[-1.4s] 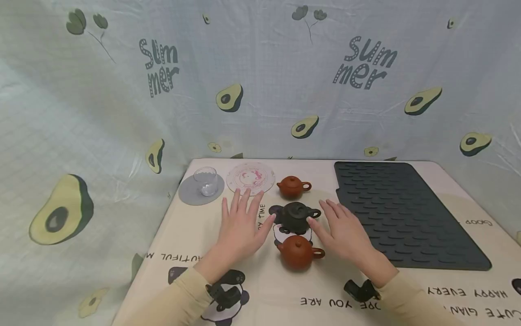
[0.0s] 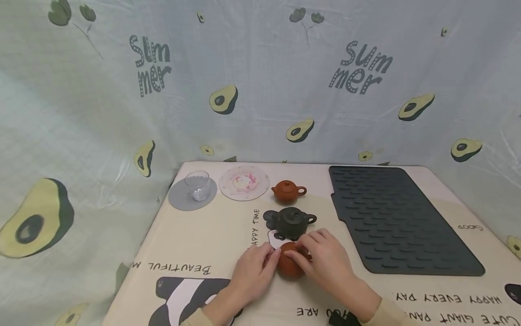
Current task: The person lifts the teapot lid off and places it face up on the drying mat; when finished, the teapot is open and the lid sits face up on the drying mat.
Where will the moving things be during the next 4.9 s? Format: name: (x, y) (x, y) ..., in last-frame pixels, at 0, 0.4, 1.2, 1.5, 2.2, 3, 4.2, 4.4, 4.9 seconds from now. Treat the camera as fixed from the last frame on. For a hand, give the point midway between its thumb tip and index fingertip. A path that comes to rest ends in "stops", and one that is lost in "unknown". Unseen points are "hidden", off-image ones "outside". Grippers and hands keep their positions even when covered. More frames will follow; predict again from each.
reddish-brown clay teapot lid: (292, 248) (295, 251) (302, 238) (310, 236) (316, 233) (342, 226) (402, 202) (407, 201) (426, 201)
right hand: (290, 252) (289, 252) (302, 231) (308, 227) (318, 222) (329, 218) (396, 201) (406, 200) (428, 204)

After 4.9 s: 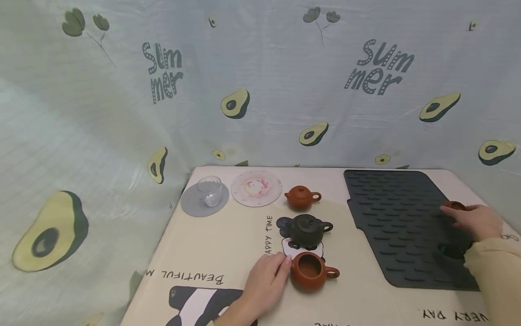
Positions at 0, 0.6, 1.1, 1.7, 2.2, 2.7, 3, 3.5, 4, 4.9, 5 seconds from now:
left hand: (286, 265) (283, 266) (284, 266) (285, 266) (284, 265) (284, 239) (280, 221) stops
right hand: (455, 211) (452, 213) (424, 192) (350, 191) (308, 205) (305, 214) (304, 218) (303, 220) (305, 221) (309, 214) (309, 213)

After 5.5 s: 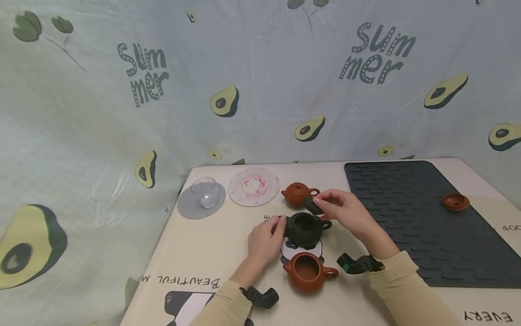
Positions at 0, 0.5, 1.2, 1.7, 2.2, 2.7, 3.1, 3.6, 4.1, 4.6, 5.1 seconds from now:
dark green teapot lid: (313, 206) (316, 196) (330, 187) (330, 187) (334, 185) (335, 186) (342, 185) (359, 184) (393, 178) (405, 185) (423, 195)
right hand: (311, 202) (314, 192) (332, 182) (334, 181) (339, 179) (333, 182) (333, 186) (352, 177) (384, 173) (405, 178) (423, 191)

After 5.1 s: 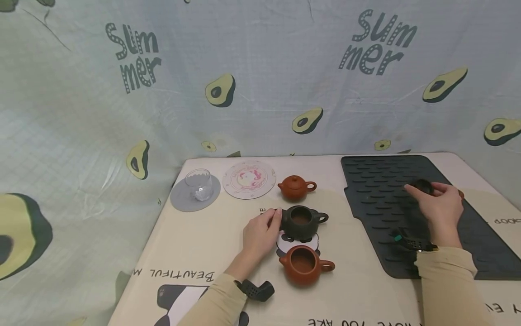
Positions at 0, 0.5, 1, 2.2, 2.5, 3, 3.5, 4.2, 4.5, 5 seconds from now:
dark green teapot lid: (421, 188) (415, 193) (413, 196) (412, 195) (409, 198) stops
left hand: (276, 217) (276, 216) (276, 217) (275, 217) (275, 216) (271, 204) (274, 189) stops
right hand: (420, 185) (416, 191) (412, 194) (413, 192) (415, 184) (356, 180) (332, 187) (307, 181) (296, 178) (289, 181)

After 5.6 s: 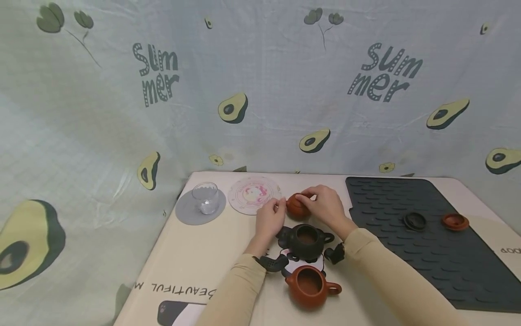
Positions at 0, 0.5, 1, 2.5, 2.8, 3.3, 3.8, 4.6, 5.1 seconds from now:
reddish-brown clay teapot lid: (299, 198) (301, 196) (310, 197) (336, 187) (338, 185) (340, 186) (350, 185) (361, 192) (369, 197)
right hand: (295, 197) (300, 192) (311, 191) (337, 182) (340, 180) (343, 180) (353, 179) (350, 187) (357, 193)

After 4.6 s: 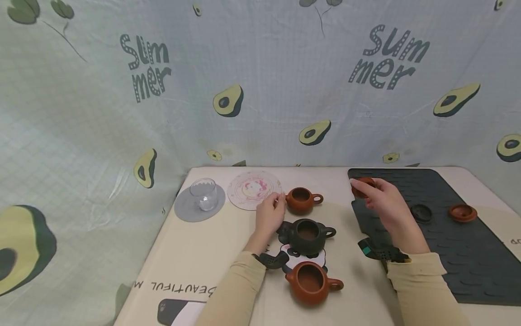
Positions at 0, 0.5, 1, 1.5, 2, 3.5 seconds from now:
reddish-brown clay teapot lid: (363, 187) (371, 191) (376, 201) (378, 207) stops
right hand: (352, 181) (359, 187) (367, 203) (368, 210) stops

